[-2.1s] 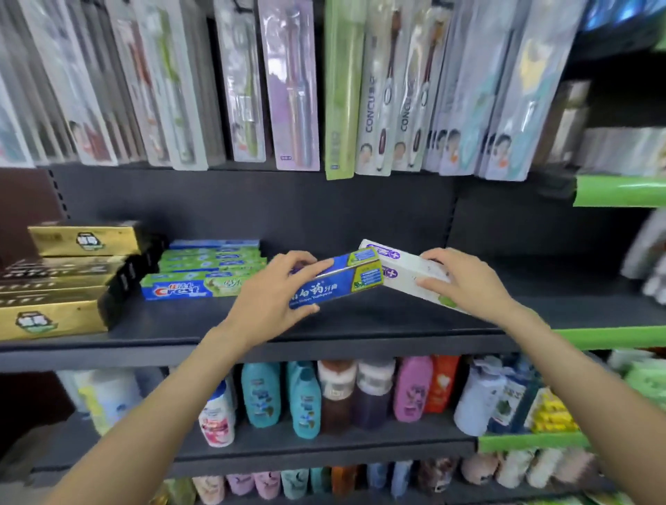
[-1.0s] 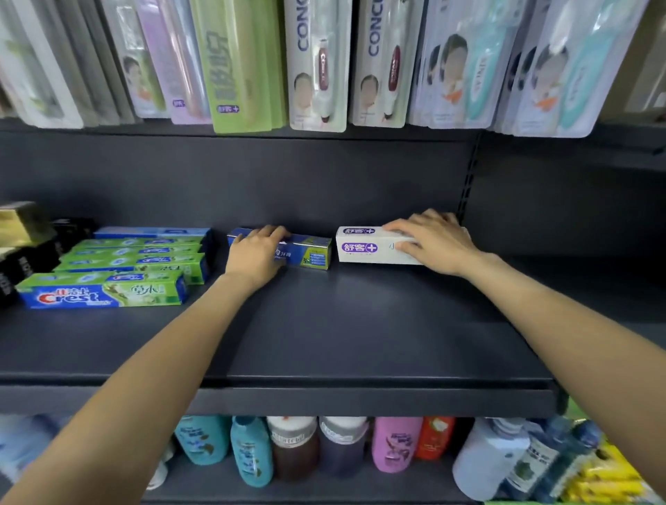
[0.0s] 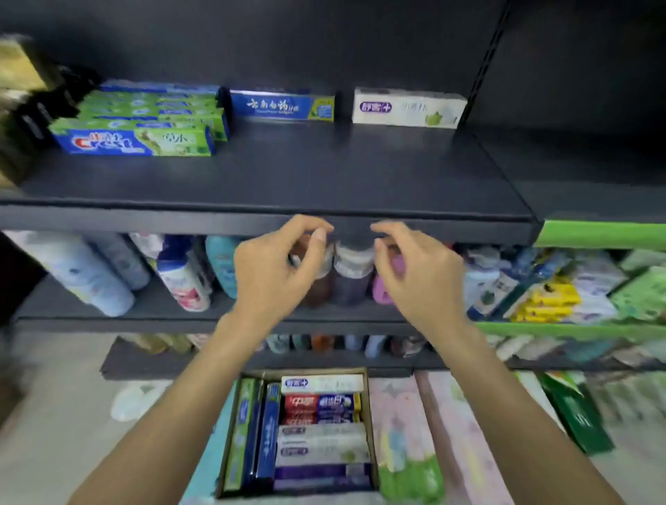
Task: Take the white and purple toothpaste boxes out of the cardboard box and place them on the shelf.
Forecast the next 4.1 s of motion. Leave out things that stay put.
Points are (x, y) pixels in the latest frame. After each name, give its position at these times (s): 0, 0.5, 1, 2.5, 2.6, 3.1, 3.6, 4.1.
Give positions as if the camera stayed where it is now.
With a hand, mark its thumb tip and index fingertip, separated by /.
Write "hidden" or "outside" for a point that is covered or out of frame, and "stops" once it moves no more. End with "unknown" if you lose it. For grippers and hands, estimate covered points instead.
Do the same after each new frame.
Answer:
green Crest toothpaste box: (242, 432) (242, 432) (245, 408) (204, 440) (187, 448) (104, 310) (194, 135) (285, 101)
white and purple toothpaste box: (323, 463) (323, 463) (311, 455) (312, 451) (307, 447) (303, 302) (358, 127) (420, 113)
left hand: (318, 225)/(328, 226) (260, 438)/(252, 404) (253, 456)/(254, 422) (226, 449)/(218, 447) (214, 452)/(209, 447) (185, 310)/(173, 292) (222, 170)/(206, 135) (288, 131)/(274, 114)
right hand: (382, 237)/(376, 226) (331, 452)/(326, 415) (319, 467)/(312, 433) (301, 460)/(313, 432) (299, 452)/(309, 430) (304, 284)/(291, 270) (349, 147)/(348, 83) (419, 132)/(401, 105)

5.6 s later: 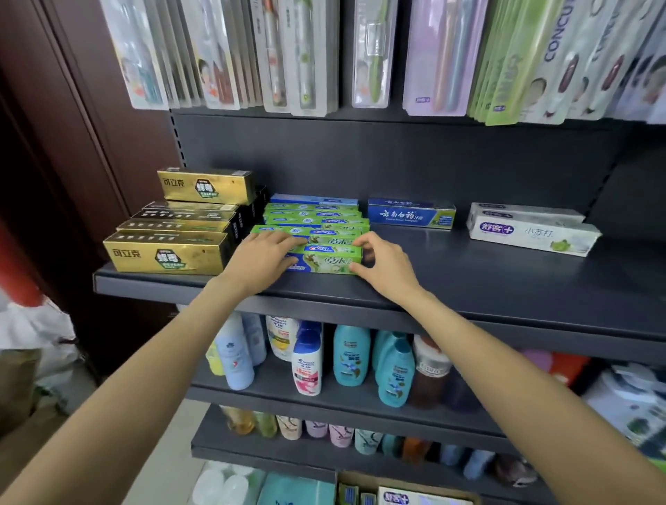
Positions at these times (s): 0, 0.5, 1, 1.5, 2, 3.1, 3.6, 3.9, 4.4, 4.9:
green Crest toothpaste box: (305, 259) (294, 250) stops
white and purple toothpaste box: hidden outside outside outside outside (587, 468) (549, 253) (536, 240) (538, 230) (538, 230)
white and purple toothpaste box: (425, 499) (425, 499) (425, 499) (425, 499) outside (431, 424) (441, 267) (482, 271) (544, 251) (543, 253)
left hand: (295, 254)/(303, 233) (354, 307)/(357, 295) outside outside/(384, 500) outside/(406, 502) (436, 456)/(429, 414) (455, 285)/(428, 246) (497, 282)/(482, 247) (548, 256)/(545, 228) (491, 449)/(490, 447)
right hand: (348, 265)/(353, 246) (410, 355)/(405, 332) outside outside outside (589, 459)/(578, 427) (560, 262)/(555, 234) (567, 240)/(552, 226) (636, 276)/(619, 262) (541, 459)/(522, 450)

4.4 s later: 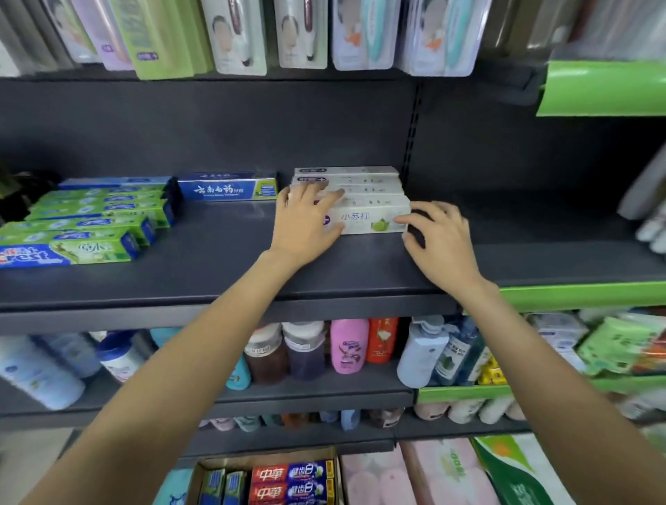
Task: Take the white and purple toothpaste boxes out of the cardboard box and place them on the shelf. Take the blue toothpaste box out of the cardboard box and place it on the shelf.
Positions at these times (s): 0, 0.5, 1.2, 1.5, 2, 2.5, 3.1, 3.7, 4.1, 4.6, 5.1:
light blue Crest toothpaste box: outside outside outside outside outside outside (289, 491) (245, 469) (204, 347) (187, 209) (134, 252)
light blue Crest toothpaste box: outside outside outside outside outside outside outside outside (149, 407) (139, 287) (71, 279)
left hand: (340, 220)/(339, 191) (245, 435)/(257, 428) outside outside outside outside outside outside/(173, 488) (107, 421)/(112, 381) (89, 298)/(109, 267) (21, 285)/(38, 256)
right hand: (409, 231)/(399, 219) (309, 428)/(300, 421) outside outside outside outside (295, 490)/(302, 465) (254, 486)/(254, 468) (221, 388)/(229, 346) (204, 212)/(203, 191) (156, 248)/(149, 227)

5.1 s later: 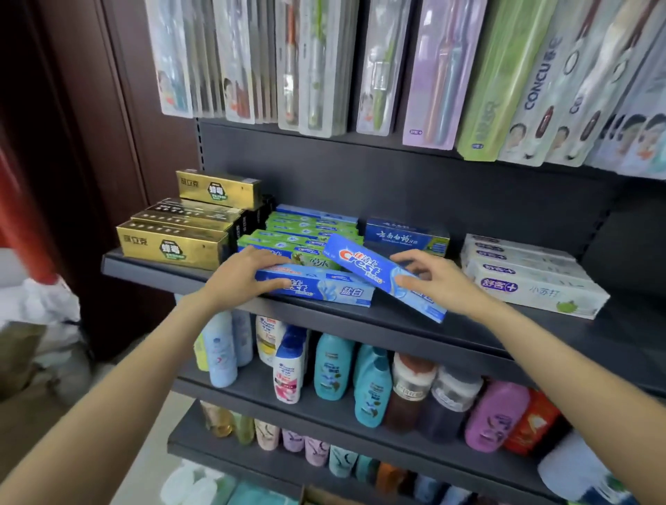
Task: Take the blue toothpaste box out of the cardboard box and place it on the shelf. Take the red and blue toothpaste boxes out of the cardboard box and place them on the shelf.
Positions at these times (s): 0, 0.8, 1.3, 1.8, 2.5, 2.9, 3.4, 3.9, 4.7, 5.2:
light blue Crest toothpaste box: (385, 277) (382, 256) (338, 238) (321, 233) (325, 208) (331, 208) stops
light blue Crest toothpaste box: (313, 284) (286, 264) (285, 267) (297, 269) (303, 276) (284, 264) stops
left hand: (292, 280)/(290, 261) (303, 276)/(322, 250) (226, 255)/(232, 233) (261, 273)/(272, 251) (268, 273)/(273, 250) (277, 276)/(283, 249) (352, 465)/(355, 466) outside outside outside
right hand: (394, 278)/(388, 260) (393, 261)/(392, 244) (348, 250)/(351, 228) (332, 242)/(334, 224) (341, 211)/(333, 200) (356, 262)/(347, 249) (422, 492)/(410, 477) outside outside outside

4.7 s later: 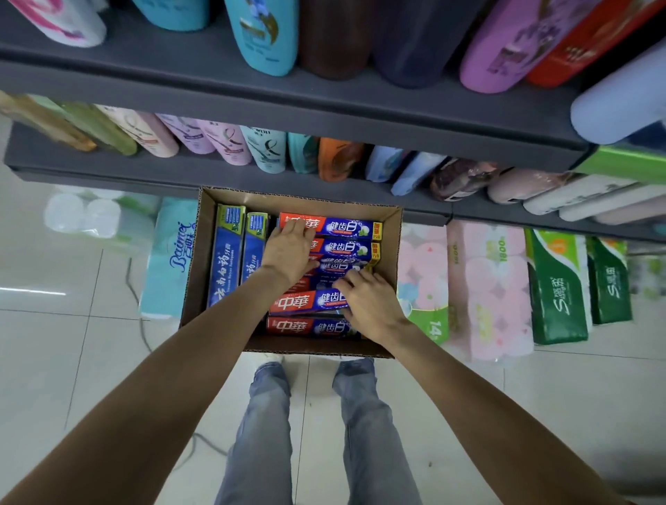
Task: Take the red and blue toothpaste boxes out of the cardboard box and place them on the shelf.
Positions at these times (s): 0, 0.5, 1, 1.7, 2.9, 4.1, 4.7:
red and blue toothpaste box: (333, 248) (327, 255) (229, 225) hidden hidden hidden hidden
red and blue toothpaste box: (321, 301) (319, 299) (363, 276) hidden hidden hidden hidden
left hand: (318, 257)/(308, 228) (315, 270)/(309, 245) (233, 237)/(214, 216) unknown
right hand: (343, 308)/(338, 281) (343, 311)/(340, 284) (393, 288)/(410, 249) unknown

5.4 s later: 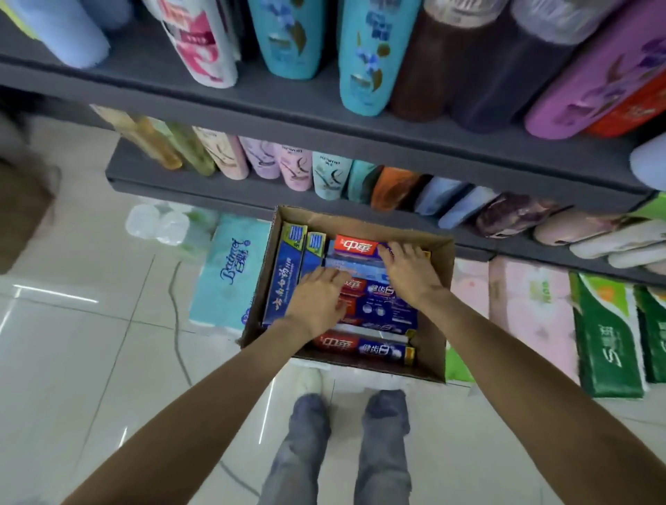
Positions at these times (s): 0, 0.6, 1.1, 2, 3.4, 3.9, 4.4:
red and blue toothpaste box: (377, 250) (372, 266) (387, 271) outside outside outside hidden
red and blue toothpaste box: (366, 288) (369, 300) (375, 302) hidden hidden hidden hidden
left hand: (345, 299)/(349, 268) (359, 329)/(357, 285) (368, 301)/(364, 277) unknown
right hand: (396, 266)/(383, 238) (386, 278)/(393, 258) (393, 282)/(411, 261) unknown

